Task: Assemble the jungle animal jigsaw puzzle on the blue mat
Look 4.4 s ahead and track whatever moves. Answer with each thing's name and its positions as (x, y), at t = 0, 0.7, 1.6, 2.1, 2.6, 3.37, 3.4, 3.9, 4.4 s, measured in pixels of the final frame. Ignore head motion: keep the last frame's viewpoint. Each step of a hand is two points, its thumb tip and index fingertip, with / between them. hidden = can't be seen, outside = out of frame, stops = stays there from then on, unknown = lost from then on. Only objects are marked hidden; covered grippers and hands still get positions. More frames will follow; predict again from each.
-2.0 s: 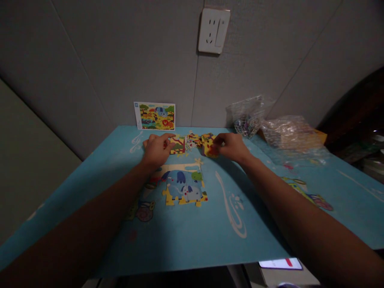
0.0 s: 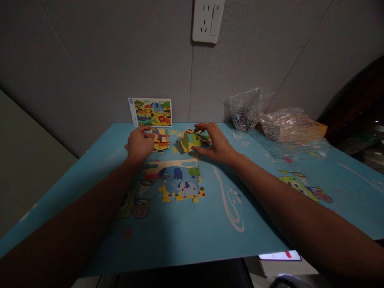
green foliage puzzle piece: (189, 142) (165, 143) hidden hidden hidden hidden hidden hidden hidden
dark green treetop puzzle piece: hidden (209, 137) (202, 141) (185, 141) hidden hidden hidden hidden hidden
green and cream tree puzzle piece: hidden hidden hidden (199, 136) (189, 141) (177, 135) (178, 136) hidden hidden
yellow and grey puzzle piece: hidden hidden hidden hidden hidden (203, 139) (203, 139) (194, 136) (170, 132)
left hand: (153, 136)/(153, 130) (162, 138)/(160, 134) (181, 152)/(185, 134) (175, 137)/(178, 133) (184, 146)/(183, 134) (169, 138)/(170, 132) (169, 138)/(170, 132) (161, 138)/(158, 129) (164, 132)/(169, 128)
right hand: (195, 147)/(192, 127) (206, 142)/(208, 126) (203, 145)/(201, 130) (196, 144)/(194, 123) (185, 152)/(186, 127) (205, 145)/(207, 131) (205, 145)/(207, 131) (200, 145)/(199, 129) (194, 148)/(193, 126)

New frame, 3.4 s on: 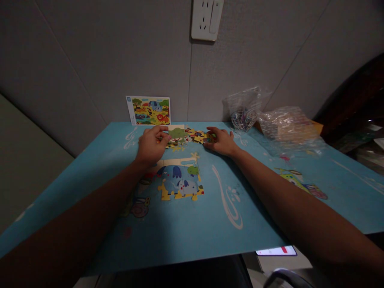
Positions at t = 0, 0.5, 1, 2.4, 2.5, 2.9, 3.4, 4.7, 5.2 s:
green treetop corner puzzle piece: hidden hidden hidden (216, 138) (218, 134) (192, 137) (199, 124) (207, 164) (206, 165)
yellow and grey puzzle piece: (202, 138) (193, 135) (169, 131) hidden hidden hidden hidden hidden hidden
yellow and lime puzzle piece: hidden hidden (193, 136) (162, 138) (164, 139) hidden hidden hidden hidden
left hand: (168, 136)/(169, 131) (160, 136)/(156, 128) (163, 131)/(168, 127) (167, 138)/(163, 131) (169, 138)/(167, 132) (186, 146)/(186, 143) (170, 134)/(168, 135) (191, 180)/(195, 164) (191, 181)/(193, 166)
right hand: (204, 144)/(206, 129) (199, 144)/(198, 128) (193, 147)/(192, 125) (216, 133)/(218, 125) (219, 129)/(219, 123) (196, 132)/(198, 132) (202, 129)/(207, 131) (203, 165)/(217, 164) (201, 164)/(217, 165)

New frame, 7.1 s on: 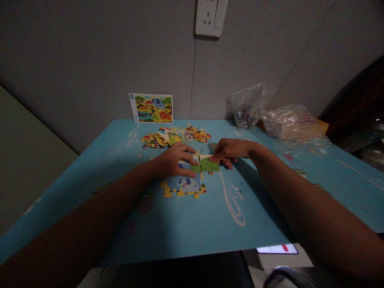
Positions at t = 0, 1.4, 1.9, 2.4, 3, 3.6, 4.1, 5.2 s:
orange lion puzzle piece: hidden hidden hidden (203, 137) (201, 136) (189, 143) (188, 144) hidden
cream and orange patterned puzzle piece: hidden hidden hidden hidden hidden hidden (196, 134) (185, 137)
left hand: (193, 179)/(194, 167) (194, 177)/(195, 165) (194, 178)/(194, 166) (194, 178)/(194, 167) (193, 167)/(194, 162) (183, 140)/(182, 135) (183, 140)/(181, 136) (177, 133)/(172, 135)
right hand: (206, 163)/(221, 164) (200, 167)/(216, 165) (198, 166)/(215, 165) (196, 164)/(213, 163) (202, 139)/(206, 134) (192, 150)/(190, 131) (192, 151)/(189, 131) (191, 147)/(191, 130)

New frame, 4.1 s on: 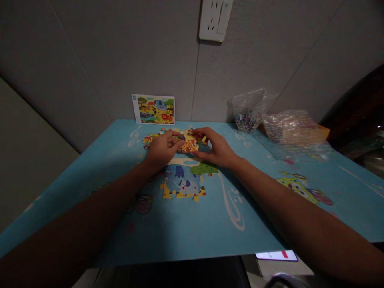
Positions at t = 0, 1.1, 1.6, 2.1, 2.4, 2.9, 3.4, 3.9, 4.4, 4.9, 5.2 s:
cream and orange patterned puzzle piece: (197, 136) (186, 139) (177, 141) hidden hidden hidden hidden hidden hidden hidden hidden
yellow animal pattern puzzle piece: hidden hidden (202, 138) (199, 130) (188, 139) hidden hidden hidden hidden hidden hidden
cream and yellow edge puzzle piece: hidden hidden hidden hidden hidden hidden hidden (171, 140) (177, 141) (204, 139) (206, 142)
left hand: (184, 142)/(182, 138) (178, 135)/(173, 137) (179, 137)/(170, 138) (176, 135)/(167, 137) (185, 138)/(178, 139) (178, 139)/(178, 136) (161, 131)/(164, 128) (174, 144)/(169, 131) (171, 141)/(175, 131) (170, 142)/(173, 134) (173, 140)/(171, 138)
right hand: (192, 153)/(190, 133) (192, 149)/(192, 132) (200, 145)/(202, 136) (200, 138)/(204, 126) (188, 153)/(188, 138) (206, 141)/(211, 140) (191, 138)/(190, 130) (207, 143)/(209, 138) (181, 143)/(178, 133) (209, 137)/(210, 135) (184, 135)/(181, 135)

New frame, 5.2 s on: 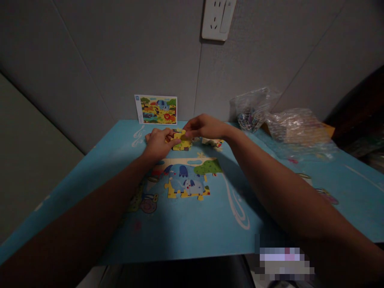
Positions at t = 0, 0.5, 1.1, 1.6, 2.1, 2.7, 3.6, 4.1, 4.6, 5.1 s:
yellow and orange puzzle piece: hidden hidden hidden hidden hidden hidden (172, 142) (171, 141) (195, 134) (199, 138)
green foliage puzzle piece: hidden hidden hidden hidden hidden (179, 139) (183, 138) (199, 140) hidden hidden
green and cream tree puzzle piece: hidden hidden (178, 138) (180, 136) (191, 129) hidden hidden hidden hidden hidden
yellow and grey puzzle piece: hidden (180, 144) (196, 136) hidden hidden hidden hidden hidden hidden hidden
yellow and lime puzzle piece: (182, 141) (203, 139) hidden hidden hidden hidden hidden hidden hidden hidden
left hand: (177, 140)/(175, 138) (173, 139)/(174, 140) (169, 134)/(163, 128) (174, 142)/(171, 136) (175, 140)/(175, 132) (175, 145)/(172, 137) (177, 148)/(174, 136) (176, 149)/(168, 136) (166, 131)/(161, 124) (165, 139)/(159, 137)
right hand: (187, 135)/(184, 135) (207, 133)/(207, 136) (199, 133)/(200, 134) (183, 145)/(182, 132) (198, 125)/(195, 126) (185, 137)/(185, 129) (187, 132)/(185, 134) (204, 132)/(200, 129) (198, 128)/(194, 128) (196, 131)/(193, 130)

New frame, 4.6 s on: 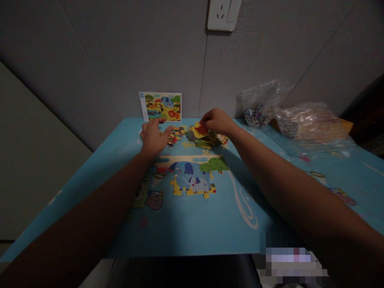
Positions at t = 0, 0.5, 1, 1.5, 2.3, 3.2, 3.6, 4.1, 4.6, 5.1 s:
brown tree trunk puzzle piece: hidden hidden hidden (173, 143) (176, 141) (204, 144) (203, 146) (205, 145) (212, 165) (219, 181)
left hand: (170, 128)/(166, 121) (169, 137)/(164, 134) (174, 131)/(172, 125) (177, 134)/(176, 126) (174, 133)/(177, 126) (195, 144)/(197, 140) (196, 149)/(195, 148) (197, 147)/(195, 146) (203, 170)/(202, 165) (203, 175)/(204, 173)
right hand: (203, 125)/(199, 125) (201, 128)/(198, 127) (180, 137)/(181, 131) (183, 133)/(185, 134) (179, 139)/(183, 138) (204, 155)/(205, 136) (207, 155)/(202, 138) (206, 156)/(202, 137) (217, 177)/(205, 157) (227, 193)/(216, 173)

